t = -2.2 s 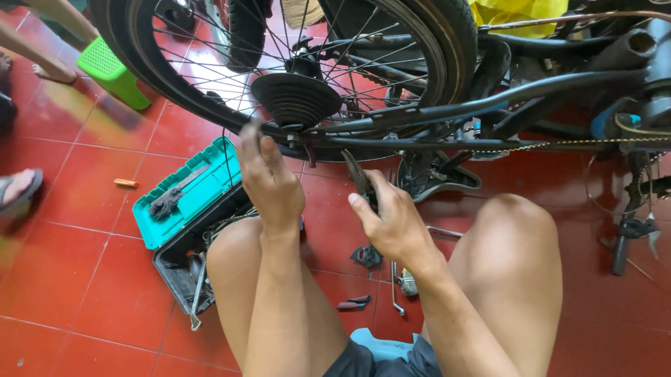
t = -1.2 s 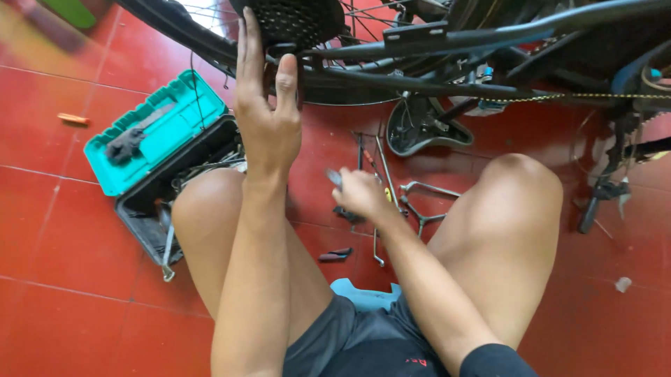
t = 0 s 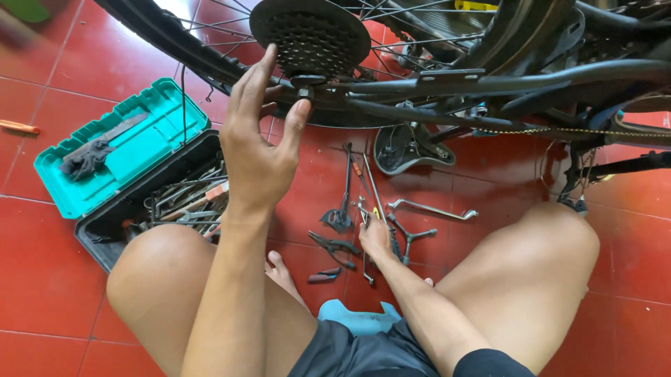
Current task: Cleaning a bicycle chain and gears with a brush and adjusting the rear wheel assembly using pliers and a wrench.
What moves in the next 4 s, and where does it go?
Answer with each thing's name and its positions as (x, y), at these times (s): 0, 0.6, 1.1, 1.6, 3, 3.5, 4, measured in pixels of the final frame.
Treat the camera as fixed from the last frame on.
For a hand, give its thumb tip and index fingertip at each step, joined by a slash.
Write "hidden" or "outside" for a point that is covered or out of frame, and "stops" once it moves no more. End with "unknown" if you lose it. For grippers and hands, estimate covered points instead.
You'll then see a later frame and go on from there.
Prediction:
small silver ring wrench: (364, 213) (352, 169) (325, 141) (325, 178) (365, 198) (368, 207) (362, 218)
left hand: (303, 102)/(274, 55) (303, 106)/(295, 87) (291, 96)/(291, 88) (305, 92)/(296, 97) (298, 93)/(294, 101) (299, 91)/(298, 94) (304, 88)/(303, 96)
right hand: (365, 224)/(369, 216) (350, 179)/(340, 174) (324, 148)/(316, 146) (332, 184)/(323, 179) (358, 197)/(353, 203) (372, 217)/(367, 212) (421, 205)/(427, 196)

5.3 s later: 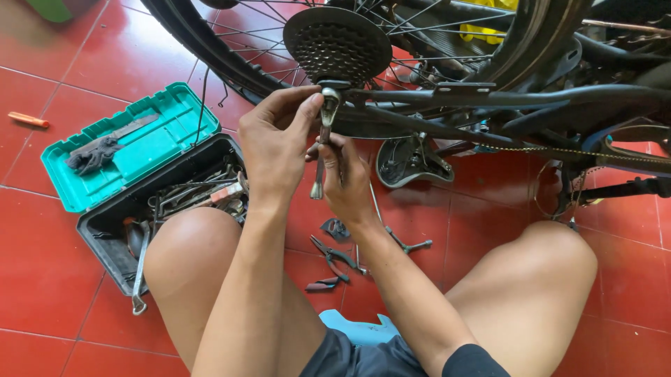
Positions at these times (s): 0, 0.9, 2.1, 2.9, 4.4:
large silver offset ring wrench: (323, 145) (351, 146) (356, 146) (368, 140) (326, 120)
right hand: (326, 143)/(317, 139) (349, 148)/(348, 137) (346, 160)/(340, 154) (360, 151)/(359, 142) (294, 155)/(287, 139)

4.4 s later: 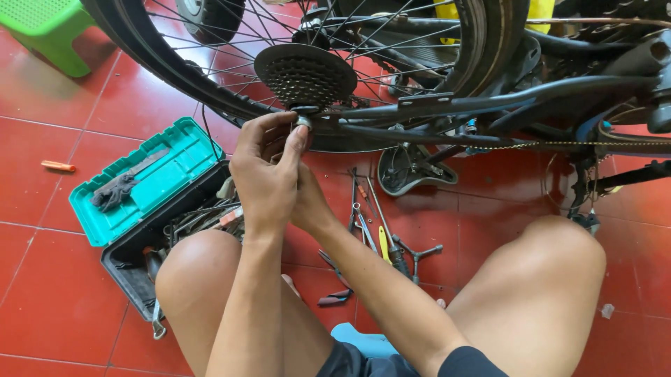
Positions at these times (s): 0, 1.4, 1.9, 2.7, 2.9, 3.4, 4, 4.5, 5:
large silver offset ring wrench: (302, 141) (519, 123) (525, 125) (419, 239) (404, 240) (410, 244) stops
yellow-handled paintbrush: (384, 248) (384, 248) (384, 248) (384, 248) (384, 248) (384, 245) (381, 251) (370, 169) (360, 180)
left hand: (303, 126)/(292, 115) (312, 119)/(284, 101) (313, 120)/(283, 102) (313, 120)/(285, 108) (313, 120)/(285, 107) (315, 119)/(279, 107) (301, 117)/(286, 107) (310, 123)/(301, 115) (295, 122)/(300, 112)
right hand: (283, 175)/(276, 161) (524, 52)/outside (537, 54)/(550, 8) (402, 240)/(386, 227) (400, 236)/(392, 224) (377, 251)/(385, 248) (371, 239)/(387, 243) (367, 184)/(367, 175) (334, 186)/(332, 180)

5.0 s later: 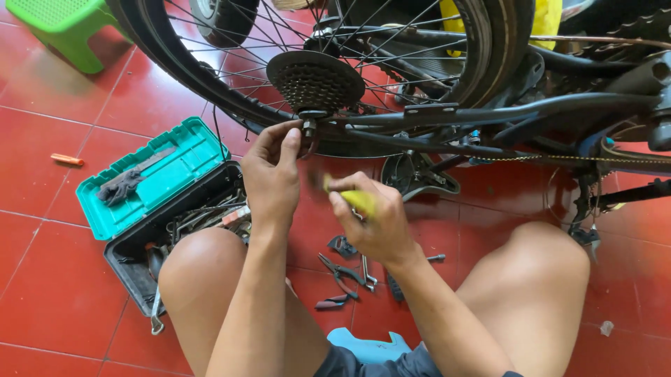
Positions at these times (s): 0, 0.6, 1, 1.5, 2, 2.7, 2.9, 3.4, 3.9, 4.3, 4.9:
yellow-handled paintbrush: (346, 194) (335, 192) (356, 192) (432, 181) (461, 189) (423, 170) (436, 163) (436, 155) (431, 156) (410, 162) (451, 155)
left hand: (295, 129)/(300, 119) (300, 129)/(298, 121) (297, 127)/(296, 121) (321, 130)/(324, 135) (314, 132)/(322, 142) (321, 129)/(316, 141) (320, 128)/(319, 140) (314, 131)/(322, 137) (324, 135)/(309, 137) (317, 129)/(325, 136) (317, 128)/(325, 138)
right hand: (330, 194)/(328, 188) (319, 199)/(319, 188) (338, 195)/(329, 190) (412, 179)/(385, 181) (415, 178)/(395, 175) (396, 163)/(385, 153) (403, 161)/(400, 146) (434, 166)/(421, 160) (427, 167)/(414, 156) (411, 172)/(401, 161) (452, 166)/(443, 156)

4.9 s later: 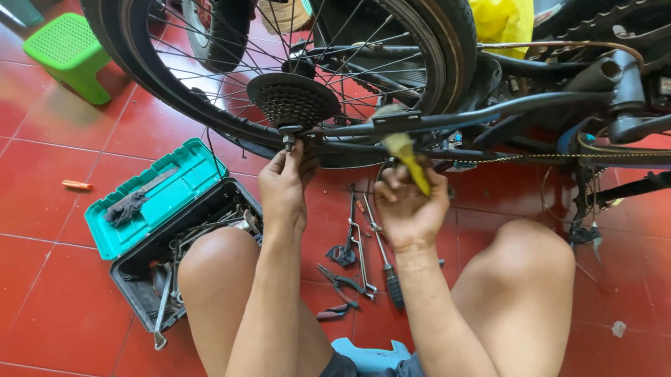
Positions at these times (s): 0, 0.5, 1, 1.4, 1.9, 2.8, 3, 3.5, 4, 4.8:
yellow-handled paintbrush: (406, 155) (360, 167) (367, 169) (368, 155) (389, 173) (352, 107) (346, 110) (349, 99) (434, 94) (504, 165)
left hand: (301, 140)/(310, 149) (295, 143)/(304, 151) (299, 144)/(301, 153) (304, 144)/(296, 151) (297, 144)/(300, 153) (299, 145)/(294, 151) (302, 153)/(281, 140) (281, 157)/(263, 106) (282, 153)/(250, 114) (422, 145)/(435, 103)
right hand: (431, 169)/(421, 160) (387, 179)/(372, 169) (390, 180)/(378, 170) (392, 168)/(375, 156) (407, 172)/(389, 176) (344, 107)/(342, 105) (337, 110)/(336, 109) (334, 97)/(337, 101) (424, 95)/(426, 96) (498, 175)/(494, 167)

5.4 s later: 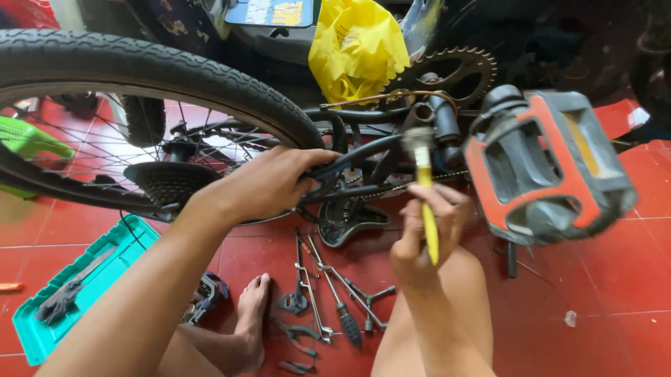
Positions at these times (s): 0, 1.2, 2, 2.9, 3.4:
yellow-handled paintbrush: (425, 188) (389, 106) (395, 192) (395, 184) (385, 186)
left hand: (316, 181)/(336, 160) (326, 205)/(335, 148) (328, 189)/(333, 152) stops
right hand: (411, 204)/(410, 192) (379, 105)/(381, 102) (396, 197)/(400, 187) (390, 186)/(395, 176) (379, 188)/(383, 178)

